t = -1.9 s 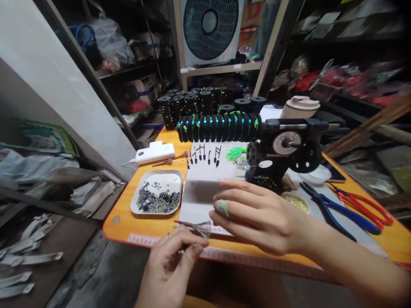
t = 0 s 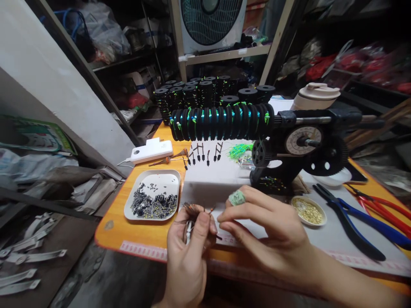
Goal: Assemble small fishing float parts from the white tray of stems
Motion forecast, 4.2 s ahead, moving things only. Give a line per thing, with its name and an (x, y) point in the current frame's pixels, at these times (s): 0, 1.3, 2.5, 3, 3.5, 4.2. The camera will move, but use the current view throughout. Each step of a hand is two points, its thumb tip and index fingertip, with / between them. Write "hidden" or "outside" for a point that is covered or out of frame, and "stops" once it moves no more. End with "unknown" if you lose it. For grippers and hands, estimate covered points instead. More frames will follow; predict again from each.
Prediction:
dark stem bundle with grey tuft: (217, 237) (217, 237) (217, 237) (220, 229) stops
bunch of small brown float stems: (191, 218) (184, 233) hidden hidden hidden (193, 244)
left hand: (208, 213)/(205, 215) (202, 228)/(198, 234) unknown
right hand: (227, 220)/(222, 227) (234, 223)/(221, 230) (225, 213)/(221, 218) stops

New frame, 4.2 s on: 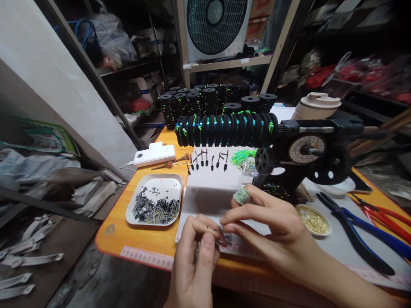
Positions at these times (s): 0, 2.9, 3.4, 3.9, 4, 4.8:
dark stem bundle with grey tuft: (223, 238) (206, 235) hidden hidden hidden (224, 239)
bunch of small brown float stems: (197, 251) (147, 199) (161, 218) (186, 253) (191, 248) (197, 248)
left hand: (207, 228)/(215, 244) (148, 206)/(152, 211) unknown

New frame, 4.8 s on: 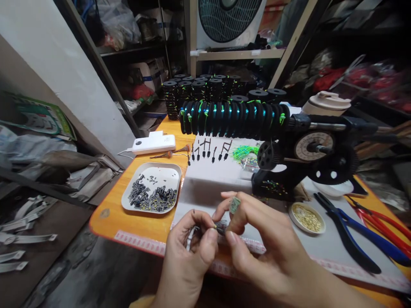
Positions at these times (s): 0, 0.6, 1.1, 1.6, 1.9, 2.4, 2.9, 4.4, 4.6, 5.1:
bunch of small brown float stems: (193, 236) (185, 238) (187, 238) (190, 237) (188, 236) (178, 231) (167, 236) (198, 235) (192, 240) (194, 227)
left hand: (219, 227)/(212, 232) (212, 225)/(206, 230) (215, 224)/(207, 231) (210, 224)/(211, 224) (206, 225)/(211, 235) (205, 217)/(210, 228) (189, 208)/(187, 206) (208, 227)/(210, 235) (197, 223)/(200, 229) (196, 220)/(212, 216)
right hand: (230, 237)/(242, 249) (230, 230)/(232, 243) (233, 235)/(236, 246) (228, 227)/(221, 233) (231, 224)/(222, 229) (237, 165)/(229, 168) (220, 243)/(207, 241) (225, 219)/(215, 223) (226, 223)/(219, 229) (240, 213)/(234, 217)

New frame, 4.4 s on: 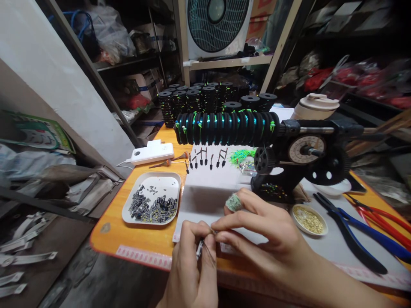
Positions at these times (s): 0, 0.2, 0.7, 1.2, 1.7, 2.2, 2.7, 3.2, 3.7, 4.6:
bunch of small brown float stems: (200, 246) (194, 253) (196, 239) (197, 227) (203, 227) (196, 228) (198, 238) (191, 243) stops
left hand: (209, 237)/(212, 246) (198, 235)/(202, 240) (198, 230)/(213, 225) (211, 221)/(210, 228) (214, 223)/(219, 234) (208, 218)/(208, 236) (210, 228)/(215, 238) (200, 232)/(205, 247) (202, 235)/(205, 253) (206, 232)/(209, 254)
right hand: (226, 228)/(216, 234) (227, 233)/(221, 239) (240, 221)/(234, 227) (231, 231)/(221, 233) (228, 224)/(221, 226) (236, 225)/(229, 228) (231, 227)/(229, 236) (233, 224)/(227, 231) (233, 224)/(229, 238) (222, 252)/(215, 244)

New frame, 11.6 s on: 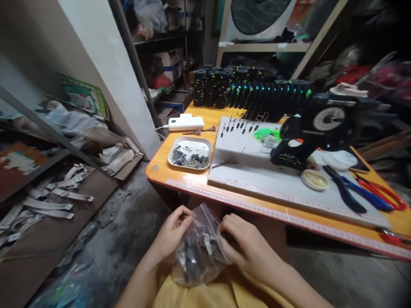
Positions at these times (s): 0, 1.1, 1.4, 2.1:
clear zip bag of parts: (200, 248) (198, 260) (195, 257) (174, 259)
grey bead bundles with white stems: hidden (206, 243) (214, 230) (216, 229)
left hand: (194, 217)/(193, 222) (183, 226)/(191, 224) (175, 224)/(183, 226) (164, 222)/(164, 225)
right hand: (221, 234)/(222, 242) (219, 245)/(205, 231) (222, 228)/(212, 221) (210, 218)/(208, 215)

